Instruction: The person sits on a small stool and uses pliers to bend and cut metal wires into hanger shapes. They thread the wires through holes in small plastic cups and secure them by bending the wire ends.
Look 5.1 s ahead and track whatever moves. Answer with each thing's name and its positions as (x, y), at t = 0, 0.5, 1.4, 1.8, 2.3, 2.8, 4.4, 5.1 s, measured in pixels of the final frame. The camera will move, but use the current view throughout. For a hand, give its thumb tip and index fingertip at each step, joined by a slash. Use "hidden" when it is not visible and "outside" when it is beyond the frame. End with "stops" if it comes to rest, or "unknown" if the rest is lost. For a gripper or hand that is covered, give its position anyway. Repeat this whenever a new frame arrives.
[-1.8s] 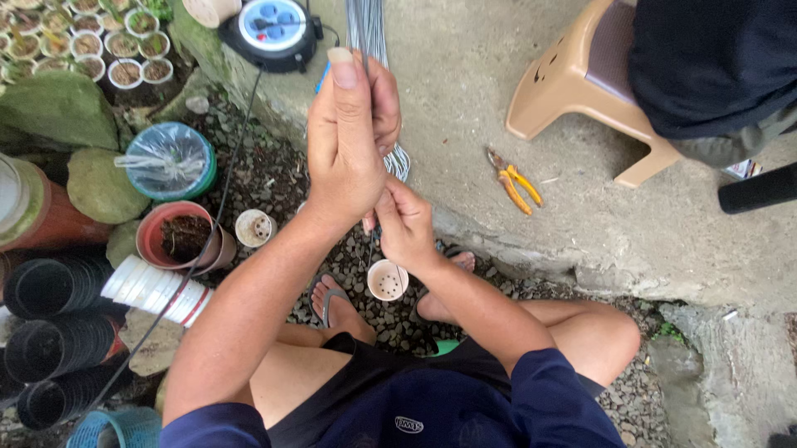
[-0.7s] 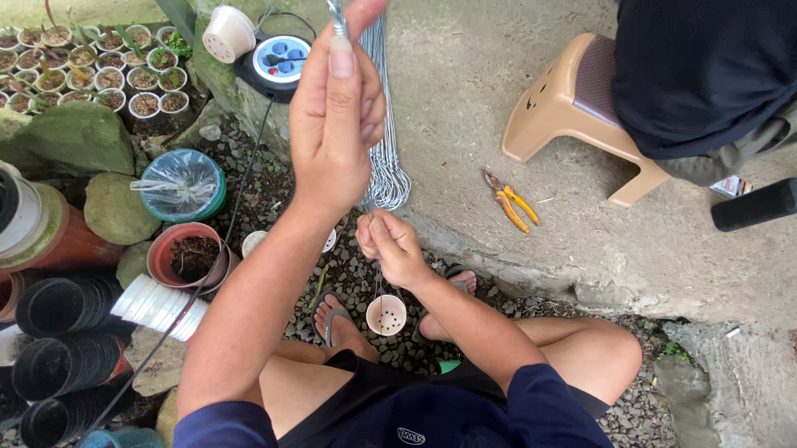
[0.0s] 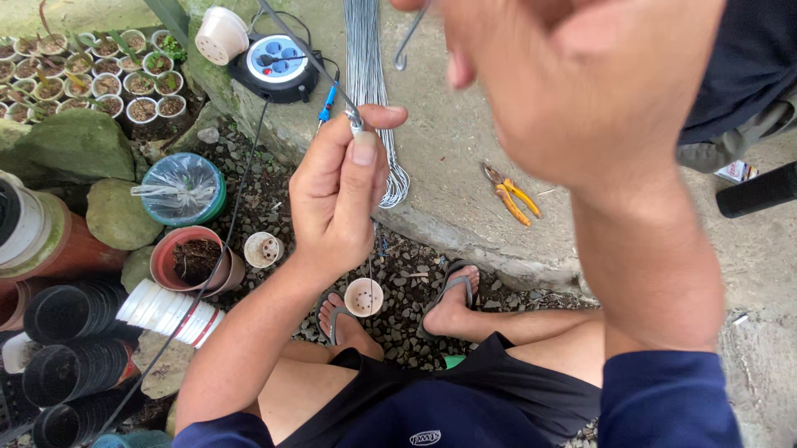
beige plastic cup with wire hanger: (364, 296) (386, 313) (383, 309) (400, 280) (387, 325) (398, 315) (375, 307) (402, 282)
left hand: (367, 143)/(394, 122) (374, 162)/(400, 171) (394, 159)/(409, 126) (400, 156)/(411, 121) (413, 165)/(433, 127) (400, 149)/(401, 111) (95, 15)/(115, 12) (417, 226)/(425, 227)
right hand: outside/(469, 62) outside/(434, 21) outside outside/(433, 29) outside/(433, 38) (414, 100)/(402, 80) (368, 98)/(361, 103) (453, 157)/(455, 117)

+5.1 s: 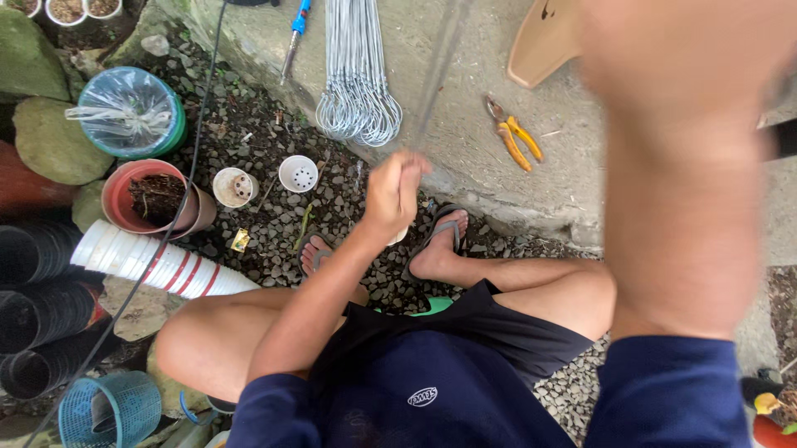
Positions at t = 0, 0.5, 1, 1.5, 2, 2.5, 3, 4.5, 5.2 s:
beige plastic cup with wire hanger: (398, 234) (398, 264) (405, 272) (428, 266) (415, 209) (308, 55) outside hidden outside
left hand: (413, 165)/(421, 166) (403, 199)/(406, 209) (354, 107)/(370, 133) (362, 60)/(359, 43) (335, 198)/(332, 178) (340, 210)/(337, 189) (331, 206)/(325, 183) (381, 249)/(381, 222) (377, 254)/(375, 229)
right hand: (495, 74)/(501, 10) (509, 111)/outside (432, 287)/(441, 212) (423, 294)/(436, 234) (413, 221)/(421, 183) (315, 51)/(311, 49) outside (337, 146)/(336, 136) (316, 140)/(328, 126)

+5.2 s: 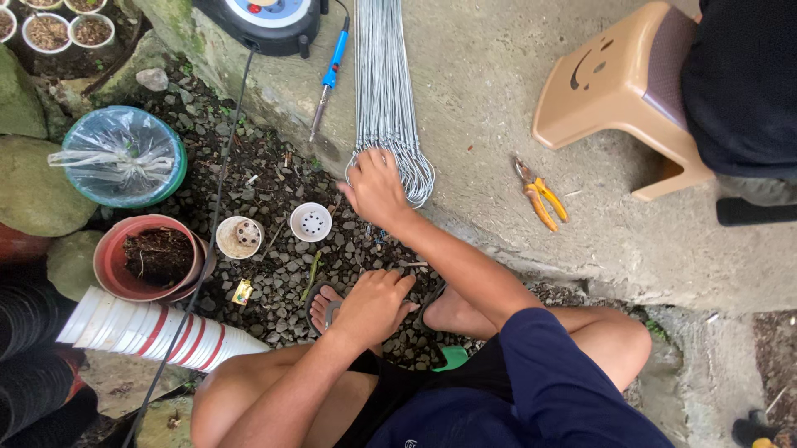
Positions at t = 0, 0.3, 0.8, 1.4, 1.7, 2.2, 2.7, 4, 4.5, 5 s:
three-strand metal wire hanger: hidden hidden (405, 156) (387, 229) (284, 180) (229, 246) (446, 101) (501, 213) (512, 214) (549, 240)
left hand: (411, 306)/(409, 280) (411, 308)/(409, 282) (383, 275)/(378, 249) (372, 252)/(376, 235) (301, 162)/(304, 158) unknown
right hand: (344, 187)/(357, 175) (349, 185)/(357, 181) (392, 216)/(398, 223) (352, 360)/(358, 343) (377, 354)/(387, 301) (421, 275)/(419, 249) (415, 238)/(392, 224) (479, 237)/(494, 222) (476, 232)/(500, 217) (495, 230)/(499, 215)

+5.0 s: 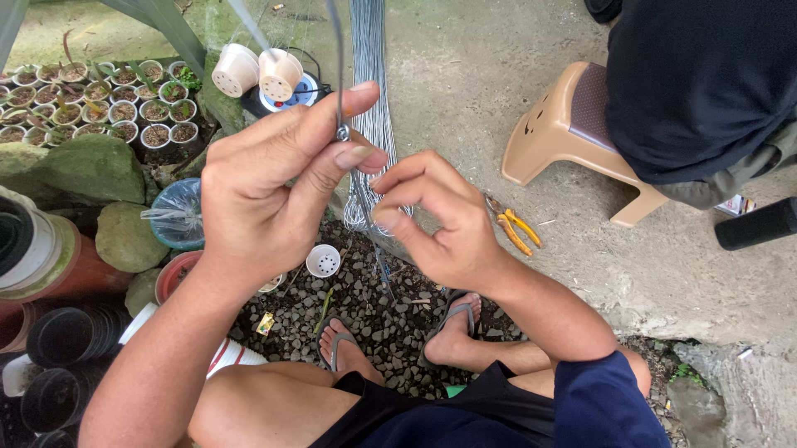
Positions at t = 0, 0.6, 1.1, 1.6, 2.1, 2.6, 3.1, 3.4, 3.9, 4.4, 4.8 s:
three-strand metal wire hanger: (359, 190) (380, 201) (375, 214) (378, 209) (382, 210) (374, 211) (355, 197) (360, 189) (376, 157) (367, 162) (356, 165)
left hand: (360, 147)/(363, 100) (382, 162)/(395, 124) (377, 175)/(385, 137) (384, 181)/(382, 150) (398, 177)/(388, 151) (383, 173)/(387, 144) (368, 162)/(377, 112) (367, 142)/(377, 88) (364, 103)/(370, 52) (345, 100)/(356, 54) (323, 84)/(336, 51)
right hand: (383, 213)/(385, 203) (394, 217)/(392, 207) (386, 219)/(391, 214) (398, 215)/(398, 204) (378, 231)/(395, 219) (374, 228)/(388, 217) (384, 225)/(388, 201) (406, 220)/(372, 215) (409, 242)/(391, 238) (428, 249)/(412, 247) (426, 264)/(411, 264)

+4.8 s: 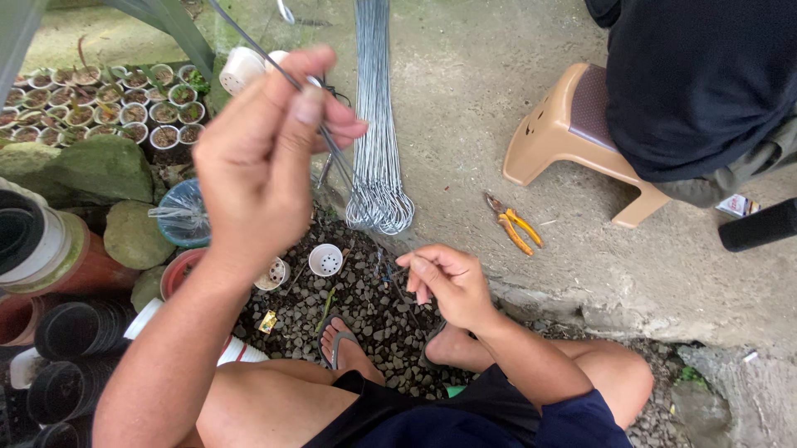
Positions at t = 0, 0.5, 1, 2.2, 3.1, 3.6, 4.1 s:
three-strand metal wire hanger: (342, 168) (386, 167) (435, 186) (442, 222) (447, 214) (458, 188) (424, 146)
left hand: (299, 88)/(312, 54) (383, 148)/(366, 69) (428, 231)/(433, 159) (408, 299)/(412, 286) (416, 269)/(418, 258) (427, 242)/(430, 226) (414, 160)/(420, 134)
right hand: (419, 264)/(404, 264) (429, 282)/(415, 275) (450, 261)/(436, 253) (456, 339)/(445, 326) (450, 278)/(444, 266) (458, 250)/(452, 233) (432, 272)/(421, 244)

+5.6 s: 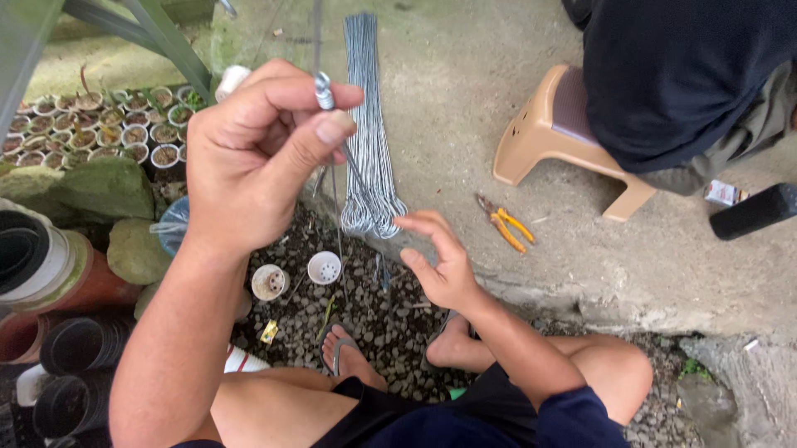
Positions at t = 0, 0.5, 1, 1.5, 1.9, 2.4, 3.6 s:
three-strand metal wire hanger: (345, 162) (347, 193) (330, 195) (325, 195) (328, 188) (388, 182) (449, 215)
left hand: (335, 120)/(337, 109) (342, 166)/(343, 132) (324, 155)/(326, 141) (312, 147)/(317, 124) (320, 152)/(329, 113) (386, 185)/(361, 115) (418, 328)/(424, 315)
right hand: (408, 251)/(403, 227) (363, 230)/(368, 220) (361, 236)/(363, 230) (354, 241)/(357, 231) (383, 253)/(384, 224) (435, 267)/(424, 266) (440, 142)/(447, 133)

